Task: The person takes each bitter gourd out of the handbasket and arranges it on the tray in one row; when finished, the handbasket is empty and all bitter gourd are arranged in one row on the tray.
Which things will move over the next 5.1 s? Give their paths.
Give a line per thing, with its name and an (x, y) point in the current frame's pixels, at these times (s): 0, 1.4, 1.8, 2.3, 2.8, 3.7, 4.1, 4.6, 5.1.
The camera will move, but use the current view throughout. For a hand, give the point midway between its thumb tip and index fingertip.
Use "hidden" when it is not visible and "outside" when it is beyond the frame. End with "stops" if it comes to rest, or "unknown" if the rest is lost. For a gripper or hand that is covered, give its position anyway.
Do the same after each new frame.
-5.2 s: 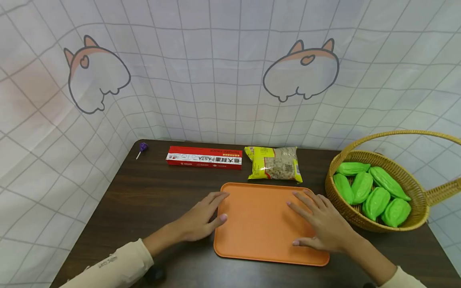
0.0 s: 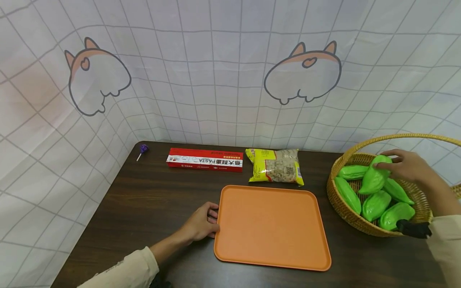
green bitter gourd: (376, 174) (345, 202) (317, 210) (293, 215) (280, 216) (259, 215) (250, 210) (241, 205) (233, 202)
right hand: (371, 158) (337, 181) (309, 188) (286, 192) (272, 194) (252, 196) (246, 191) (239, 187) (233, 186)

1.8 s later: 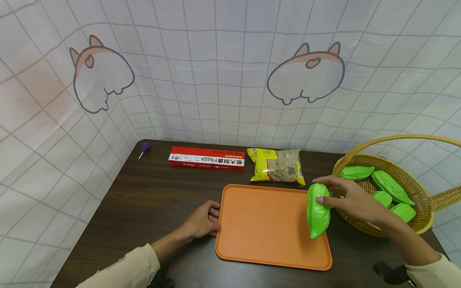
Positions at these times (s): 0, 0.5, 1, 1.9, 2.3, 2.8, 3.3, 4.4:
green bitter gourd: (318, 210) (295, 215) (282, 216) (260, 214) (251, 209) (242, 204) (234, 202) (230, 202)
right hand: (311, 188) (288, 192) (274, 193) (254, 195) (247, 190) (240, 186) (235, 185) (230, 186)

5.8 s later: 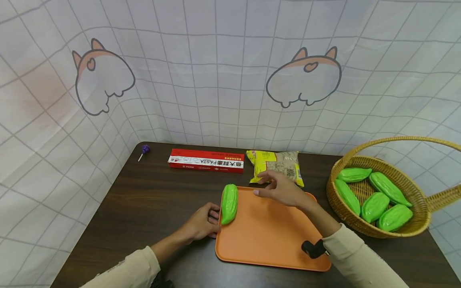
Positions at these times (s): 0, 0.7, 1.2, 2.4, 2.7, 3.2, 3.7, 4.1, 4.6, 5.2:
green bitter gourd: (347, 197) (347, 197) (347, 197) (349, 198) (349, 198) (350, 198) (350, 199) (351, 199) (354, 196) (358, 192)
right hand: (254, 183) (299, 186) (335, 183) (335, 178) (334, 180) (334, 183) (332, 184) (334, 184) (340, 180) (344, 175)

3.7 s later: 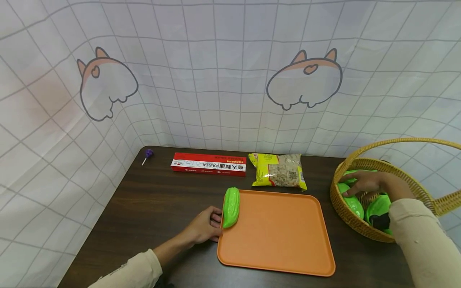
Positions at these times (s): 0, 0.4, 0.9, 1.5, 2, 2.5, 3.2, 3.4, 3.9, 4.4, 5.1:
green bitter gourd: (352, 202) (353, 201) (356, 198) (359, 194) (361, 190) (362, 191) (357, 200) (355, 202) (346, 207) (331, 208) (316, 212)
right hand: (336, 187) (338, 187) (344, 183) (348, 177) (352, 174) (353, 174) (348, 180) (346, 182) (337, 186) (324, 188) (307, 191)

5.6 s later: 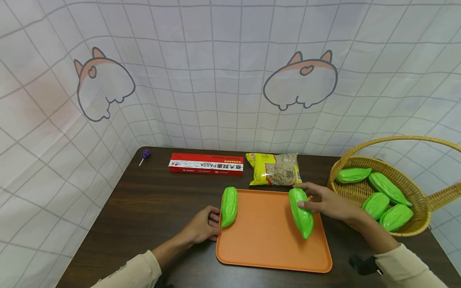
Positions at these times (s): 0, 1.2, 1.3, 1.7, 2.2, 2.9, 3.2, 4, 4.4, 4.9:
green bitter gourd: (301, 213) (274, 211) (272, 212) (266, 212) (261, 210) (253, 208) (249, 206) (246, 206) stops
right hand: (293, 192) (271, 193) (269, 193) (263, 193) (257, 192) (251, 189) (248, 189) stops

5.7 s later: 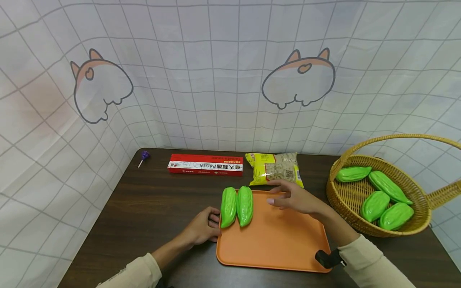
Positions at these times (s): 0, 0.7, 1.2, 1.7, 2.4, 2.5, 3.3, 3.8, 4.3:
green bitter gourd: (375, 206) (375, 206) (375, 206) (375, 206) (375, 206) (375, 206) (366, 202) stops
right hand: (267, 190) (304, 187) (340, 185) (361, 177) (360, 180) (360, 181) (356, 182) (353, 186) (352, 186)

